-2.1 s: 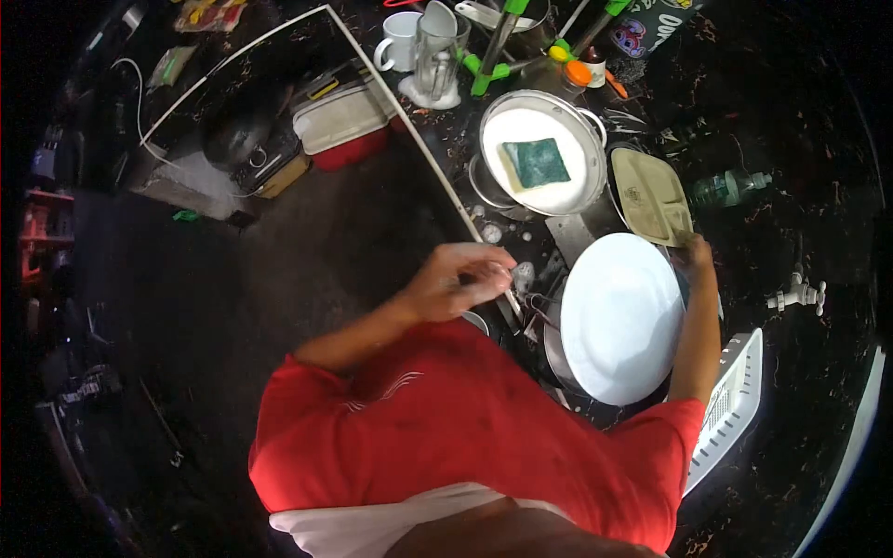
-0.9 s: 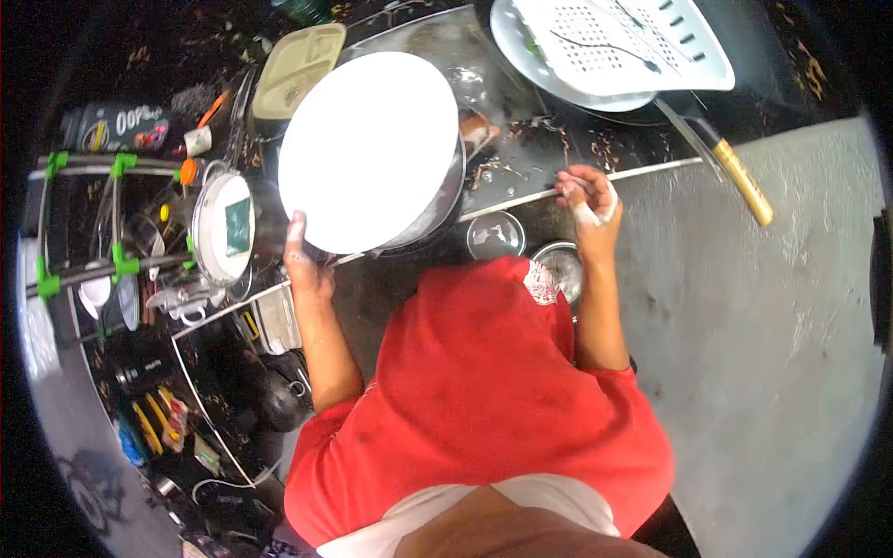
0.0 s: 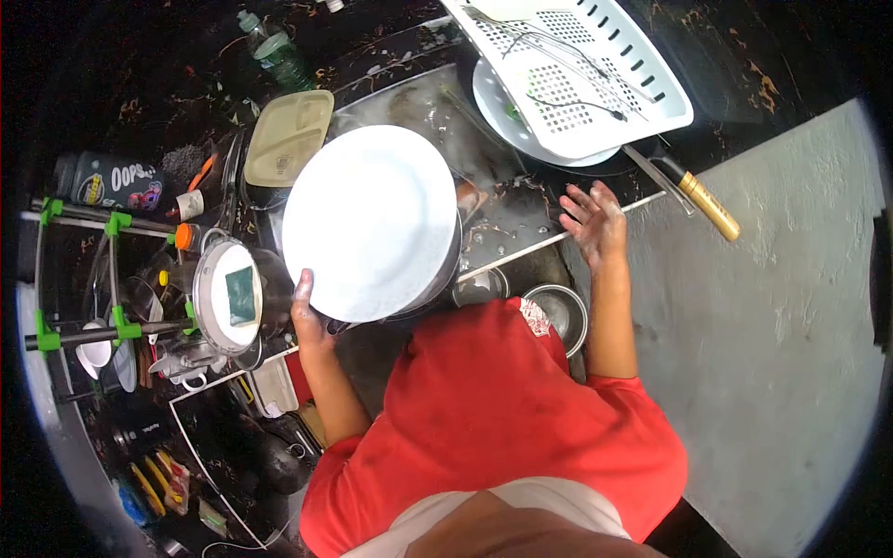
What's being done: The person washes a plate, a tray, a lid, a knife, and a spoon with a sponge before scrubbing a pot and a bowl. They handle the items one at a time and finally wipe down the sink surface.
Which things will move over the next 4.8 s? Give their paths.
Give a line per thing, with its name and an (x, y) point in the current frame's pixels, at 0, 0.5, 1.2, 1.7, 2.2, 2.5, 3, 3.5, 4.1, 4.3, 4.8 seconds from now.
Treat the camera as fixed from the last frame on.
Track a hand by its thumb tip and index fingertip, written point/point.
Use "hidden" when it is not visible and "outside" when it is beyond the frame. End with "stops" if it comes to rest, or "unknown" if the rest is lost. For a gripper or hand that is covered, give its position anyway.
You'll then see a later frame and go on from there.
stack of white plate and metal pans: (371, 225) (372, 224) (367, 212) (365, 207) (363, 187) (397, 185) (552, 79) (571, 17) stops
left hand: (305, 271)/(320, 259) (287, 270)/(307, 255) (319, 263)/(329, 243) (314, 265)/(315, 238) (280, 226)/(289, 206) (272, 187)/(288, 166) (506, 6)/(517, 8) outside (540, 7)/(516, 3) outside (463, 69)/(414, 39)
right hand: (594, 191)/(592, 184) (508, 202)/(508, 190) (438, 218)/(454, 194) (440, 206)/(432, 174) (447, 157)/(423, 144) (517, 139)/(476, 108) (650, 61)/(621, 43) (619, 51)/(611, 44) (629, 53)/(623, 50) (659, 67)/(672, 60) (653, 253)/(664, 234)

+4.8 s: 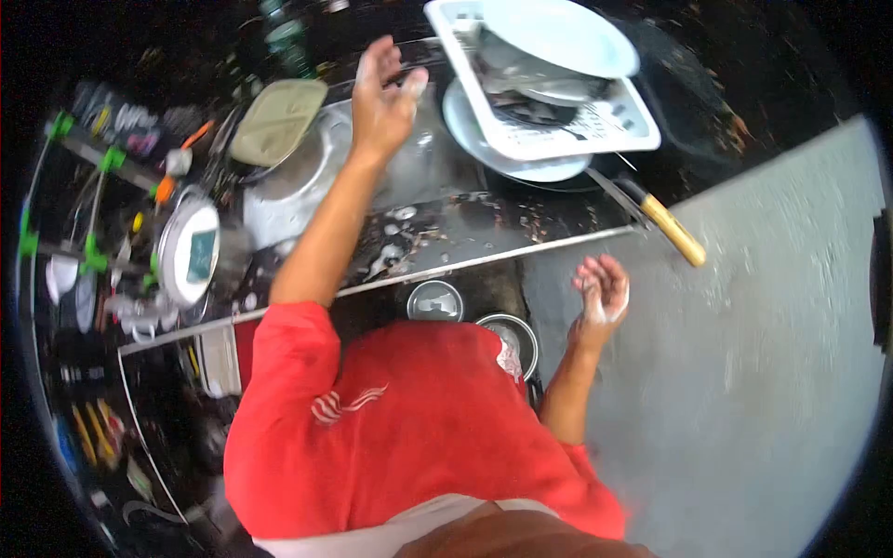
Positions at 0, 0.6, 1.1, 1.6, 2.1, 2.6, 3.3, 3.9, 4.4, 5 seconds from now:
small gray scrubber: hidden hidden (350, 129) (393, 147) (386, 132) (313, 178) (363, 132) (364, 108) (355, 112) (342, 135)
left hand: (426, 75)/(392, 45) (271, 275)/(255, 264) (286, 248)/(280, 229) (291, 232)/(288, 215) (295, 217)/(287, 197) (332, 211)/(301, 161) (287, 205)/(269, 185) (276, 260)/(267, 247) stops
right hand: (590, 275)/(606, 258) (377, 195)/(373, 173) (356, 138)/(348, 128) (400, 145)/(400, 137) (386, 135)/(384, 121) (315, 180)/(313, 173) (362, 143)/(364, 118) (364, 116)/(364, 112) (357, 117)/(350, 108) (350, 132)/(348, 131)

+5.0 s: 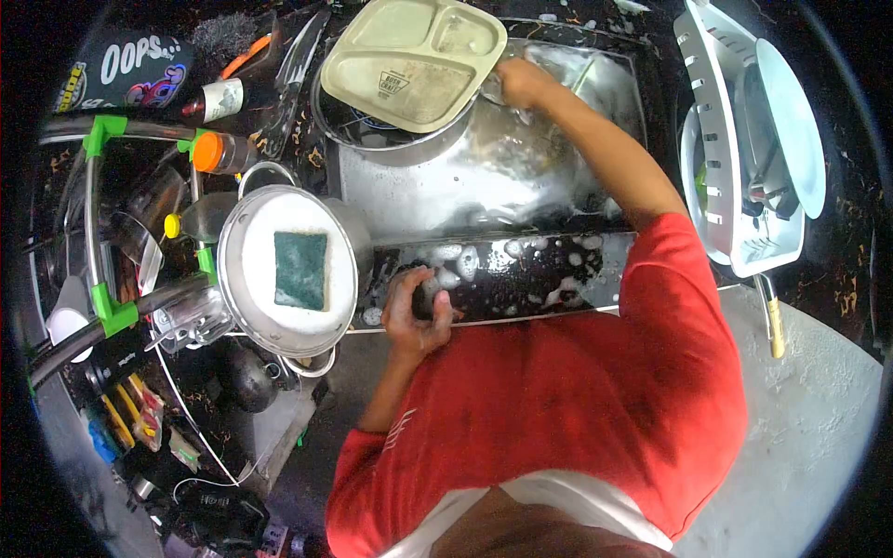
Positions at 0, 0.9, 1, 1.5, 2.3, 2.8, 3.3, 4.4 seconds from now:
small gray scrubber: (494, 86) (518, 66) (518, 61) (498, 79) (504, 70) (520, 56) (504, 71) (508, 69)
right hand: (508, 88)/(501, 83) (528, 66)/(518, 56) (525, 64)/(516, 55) (504, 76)/(503, 75) (510, 71)/(507, 69) (526, 62)/(524, 54) (512, 73)/(510, 72) (509, 70)/(510, 67)

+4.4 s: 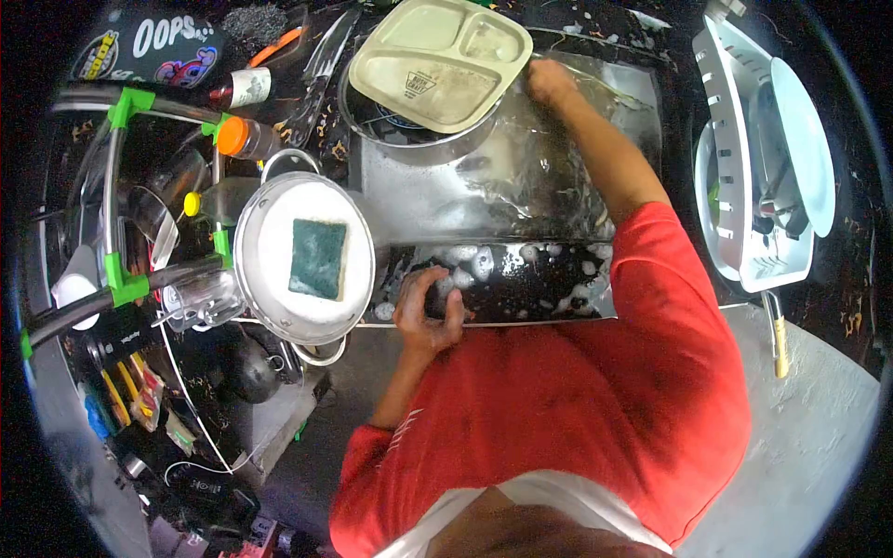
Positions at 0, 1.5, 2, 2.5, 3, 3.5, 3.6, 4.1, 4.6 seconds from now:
right hand: (533, 79)/(533, 76) (530, 71)/(529, 58) (532, 66)/(534, 59) (524, 73)/(526, 70) (526, 84)/(528, 78) (521, 69)/(520, 60) (524, 86)/(522, 76) (522, 65)/(522, 63) (524, 82)/(524, 75)

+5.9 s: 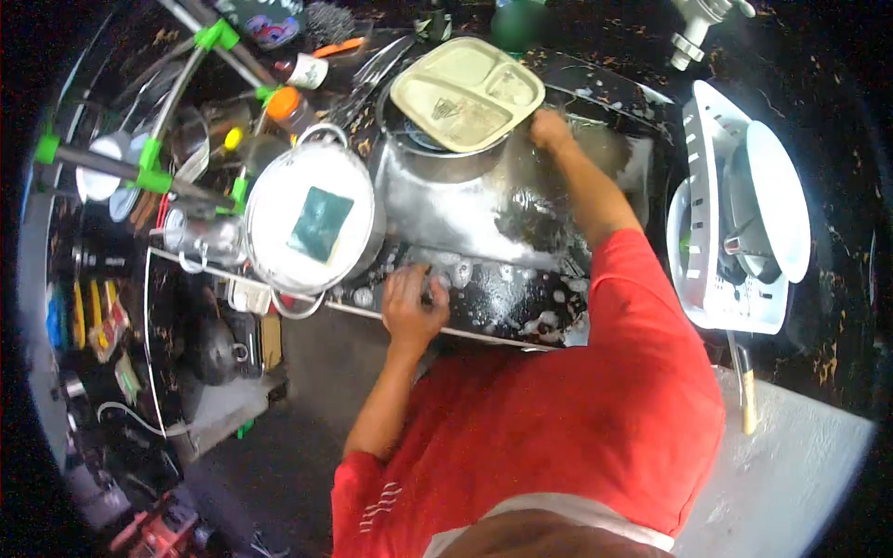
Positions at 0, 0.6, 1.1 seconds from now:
small gray scrubber: (533, 128) (582, 119) (591, 234)
right hand: (536, 133)/(538, 131) (590, 126)/(580, 101) (607, 253)/(601, 221)

